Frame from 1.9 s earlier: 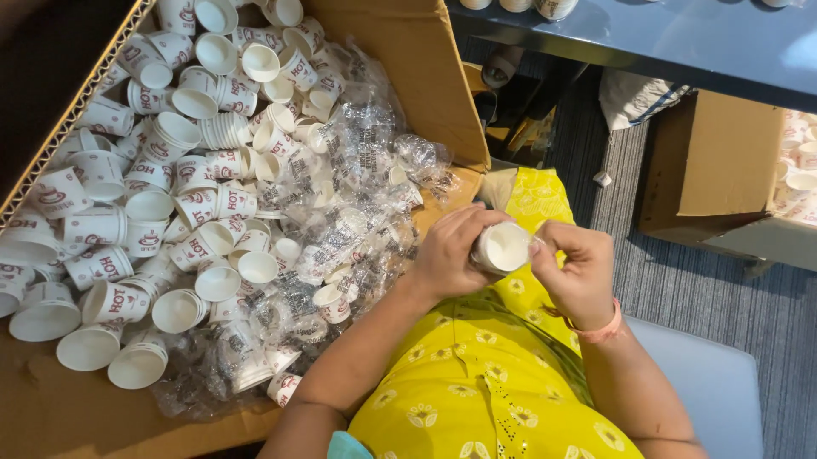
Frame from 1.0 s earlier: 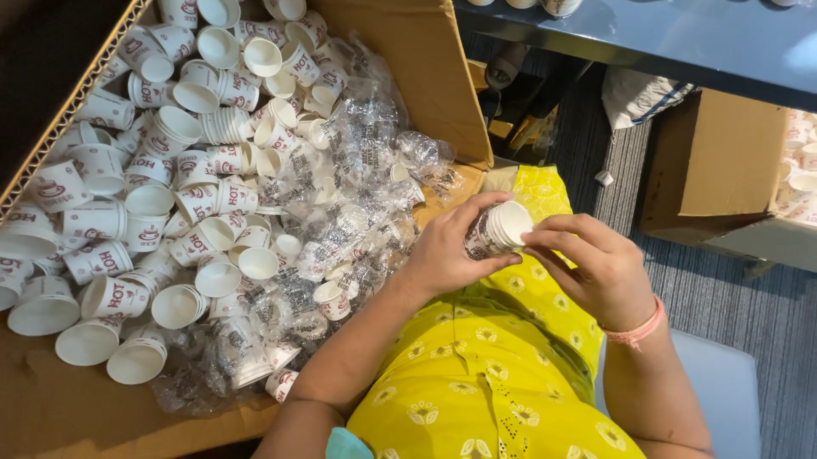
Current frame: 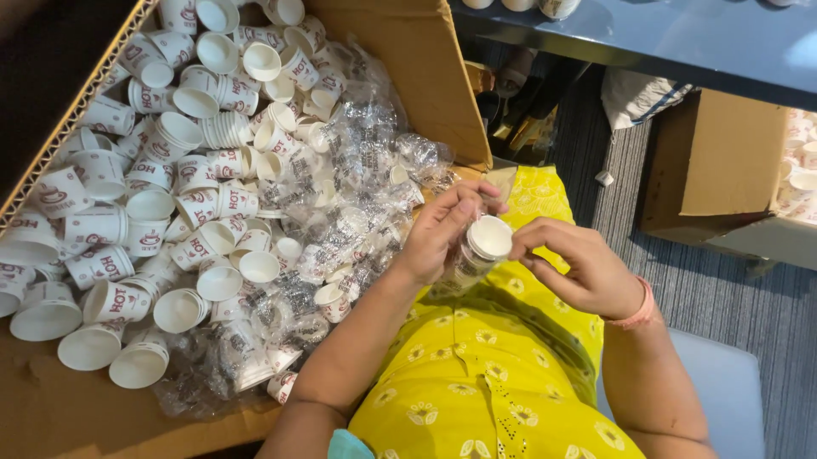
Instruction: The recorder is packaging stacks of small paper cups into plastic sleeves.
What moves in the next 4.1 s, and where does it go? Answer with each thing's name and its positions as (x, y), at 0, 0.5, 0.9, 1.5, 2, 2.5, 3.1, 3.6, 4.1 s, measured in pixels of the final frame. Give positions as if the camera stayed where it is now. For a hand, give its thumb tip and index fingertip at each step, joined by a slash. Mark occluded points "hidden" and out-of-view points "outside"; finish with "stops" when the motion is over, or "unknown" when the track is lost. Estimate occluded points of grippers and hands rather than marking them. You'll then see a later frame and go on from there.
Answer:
sleeved paper cup stack: (475, 254) (479, 232) (492, 258) (472, 233) (466, 238) (501, 233) (615, 122) (648, 7) outside
left hand: (473, 207)/(489, 211) (466, 202)/(474, 216) (445, 205)/(478, 164) (480, 236)/(491, 206) (477, 233)/(485, 187) (446, 213)/(499, 187) (493, 218)/(456, 146) (478, 165)/(462, 127) (443, 160)/(438, 139)
right hand: (531, 259)/(517, 249) (523, 250)/(500, 231) (528, 231)/(514, 215) (505, 261)/(493, 244) (477, 273)/(473, 227) (544, 214)/(538, 172) (554, 167)/(581, 125) (599, 42)/(660, 10) (597, 32)/(649, 1)

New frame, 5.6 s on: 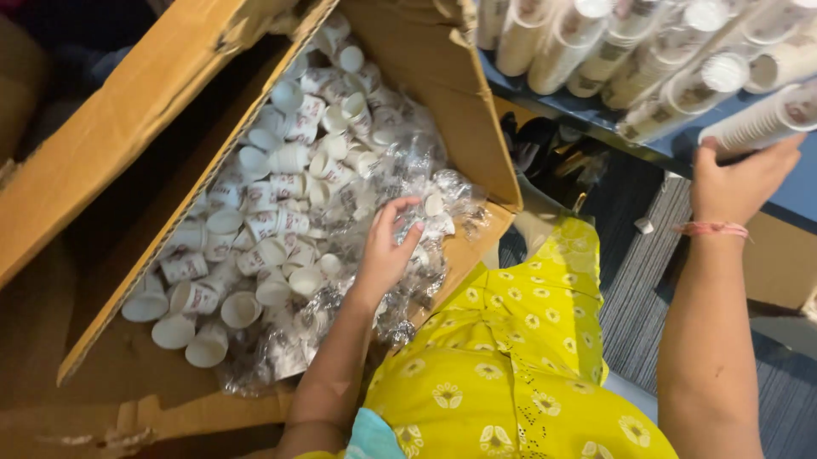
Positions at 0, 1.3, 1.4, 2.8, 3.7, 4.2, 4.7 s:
white paper cup stack: (760, 124) hidden hidden (737, 130) (737, 130) (728, 121) (706, 149)
clear plastic sleeve: hidden (258, 145) (267, 140) (486, 288) (530, 252) (490, 138) (465, 247)
left hand: (420, 222)/(416, 200) (257, 194)/(203, 184) (300, 186)/(219, 167) (446, 257)/(466, 233) (496, 207)/(506, 212) (439, 215)/(436, 212) (445, 255)/(469, 247)
right hand: (708, 157)/(782, 121) (490, 243)/(490, 221) (494, 246)/(494, 225) (536, 225)/(533, 219) (577, 216)/(589, 200) (653, 150)/(724, 129) (674, 167)/(725, 140)

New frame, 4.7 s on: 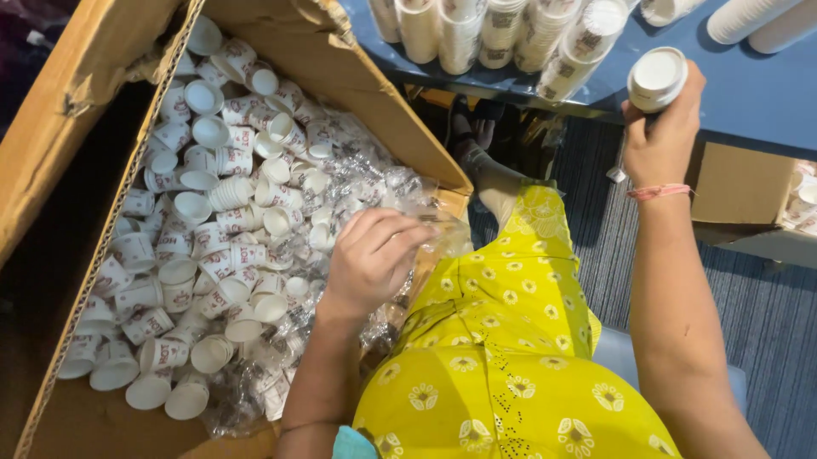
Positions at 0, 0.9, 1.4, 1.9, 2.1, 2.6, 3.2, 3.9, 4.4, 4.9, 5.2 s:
white paper cup stack: (656, 83) (518, 231) (512, 244) (485, 245) (461, 249) (461, 232) (476, 235) (465, 246) (476, 245) (472, 222) (467, 220)
clear plastic sleeve: (428, 229) (443, 257) (435, 267) (416, 262) (392, 259) (384, 258) (423, 254) (422, 263) (411, 249) (378, 137) (364, 183)
left hand: (410, 241)/(430, 229) (453, 263)/(459, 250) (464, 247)/(470, 237) (433, 228)/(440, 227) (409, 231)/(419, 228) (382, 245)/(386, 239) (414, 256)/(428, 247) (421, 250)/(421, 228) (415, 220)/(416, 207) (429, 234)/(438, 216) (442, 236)/(449, 226)
right hand: (633, 108)/(677, 70) (563, 252)/(547, 203) (567, 261)/(539, 219) (536, 269)/(518, 221) (505, 272)/(491, 226) (497, 267)/(488, 219) (509, 270)/(486, 221) (496, 284)/(479, 240) (506, 275)/(501, 234) (483, 266)/(491, 227) (479, 265)/(486, 223)

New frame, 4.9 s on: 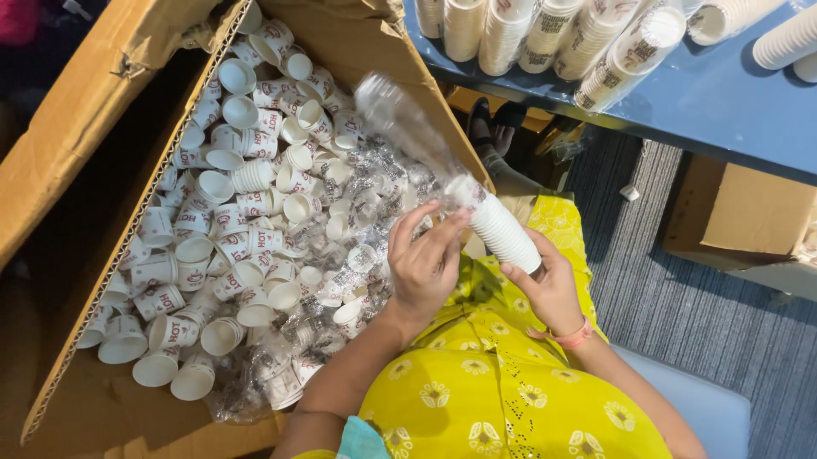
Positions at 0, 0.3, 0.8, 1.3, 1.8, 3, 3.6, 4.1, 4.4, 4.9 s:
white paper cup stack: (494, 226) (490, 223) (473, 241) (487, 224) (485, 233) (486, 224) (472, 230) (474, 238) (487, 245) (504, 262)
clear plastic sleeve: (411, 134) (393, 178) (384, 163) (456, 131) (466, 166) (471, 188) (457, 185) (469, 210) (481, 219) (495, 254)
left hand: (453, 234)/(465, 216) (465, 237)/(474, 227) (454, 222)/(444, 183) (514, 265)/(480, 209) (513, 245)/(504, 219) (491, 251)/(506, 236) (488, 268)/(496, 240) (472, 264)/(483, 246) (479, 269)/(462, 227) (482, 263)/(491, 230)
right hand: (500, 271)/(510, 233) (496, 269)/(505, 229) (482, 279)/(493, 237) (486, 272)/(493, 235) (479, 276)/(504, 226) (485, 281)/(506, 237) (502, 267)/(505, 254) (500, 269)/(504, 264) (519, 257)/(521, 252) (532, 268)/(537, 263)

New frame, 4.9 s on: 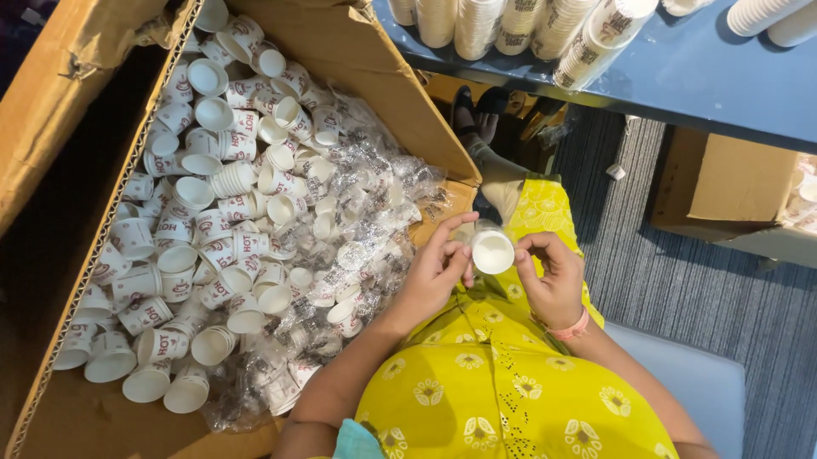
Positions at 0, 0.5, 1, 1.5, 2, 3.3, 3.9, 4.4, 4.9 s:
white paper cup stack: (492, 250) (497, 260) (481, 245) (503, 251) (508, 249) (488, 253) (484, 244) (480, 222) (615, 162)
clear plastic sleeve: (483, 242) (492, 256) (481, 245) (503, 251) (508, 249) (495, 249) (484, 244) (480, 222) (615, 162)
left hand: (470, 252)/(477, 218) (472, 250)/(481, 219) (487, 255)/(500, 237) (484, 246)/(497, 229) (477, 242)/(488, 218) (495, 272)/(491, 224) (498, 272)/(495, 218) (508, 251)/(498, 207) (509, 250)/(476, 182)
right hand: (520, 254)/(525, 249) (524, 260)/(514, 250) (504, 276)/(493, 257) (537, 265)/(529, 255) (548, 260)/(544, 254) (498, 269)/(498, 222) (504, 263)/(500, 249) (515, 238)/(491, 224) (561, 175)/(594, 139)

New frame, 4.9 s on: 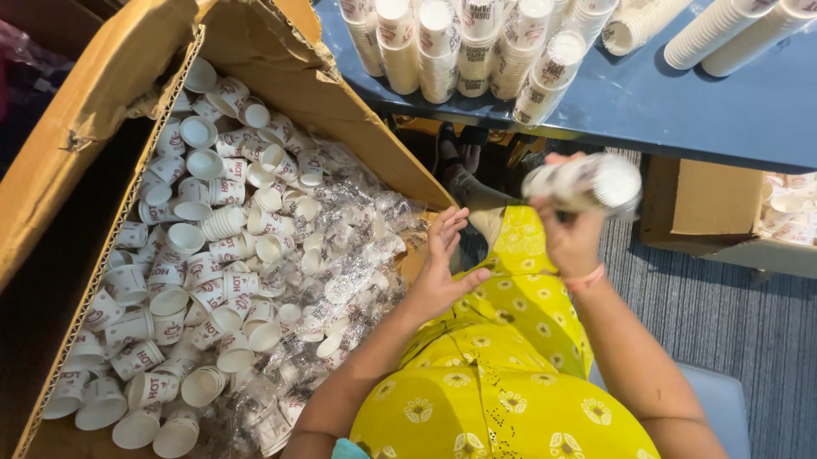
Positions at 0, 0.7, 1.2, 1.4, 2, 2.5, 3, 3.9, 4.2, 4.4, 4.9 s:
sleeved paper cup stack: (549, 78) (545, 87) (489, 81) (472, 75) (441, 77) stops
white paper cup stack: (581, 184) (591, 85) (533, 72) (514, 65) (477, 63) stops
clear plastic sleeve: (581, 184) (591, 85) (533, 72) (514, 65) (477, 63) stops
group of sleeved cup stacks: (437, 47) (445, 34) (444, 31) (429, 23) (398, 19) (397, 18) (403, 69) (403, 69) (403, 69) (403, 69) hidden
white paper cup stack: (585, 26) (585, 26) (585, 26) (585, 26) (585, 26) (585, 26) (602, 35) (577, 83) stops
clear plastic sleeve: hidden hidden hidden hidden hidden hidden hidden (330, 210) (275, 179) (280, 193) hidden
left hand: (488, 273)/(453, 209) (524, 125)/(424, 66) (513, 106)/(403, 66) (502, 96)/(394, 65) (492, 91)/(375, 73) (489, 100)/(390, 76) (446, 225)/(389, 196) (315, 209)/(310, 187) (252, 180)/(246, 171) (244, 199)/(231, 178) (220, 216)/(158, 214)
right hand: (530, 199)/(558, 164) (532, 132)/(621, 68) (493, 121)/(570, 53) (480, 116)/(553, 45) (462, 103)/(499, 29) (467, 117)/(517, 42) (556, 68)/(640, 13) (585, 158)/(661, 133) (529, 246)/(565, 214) (496, 250)/(511, 220) (475, 270)/(474, 251)

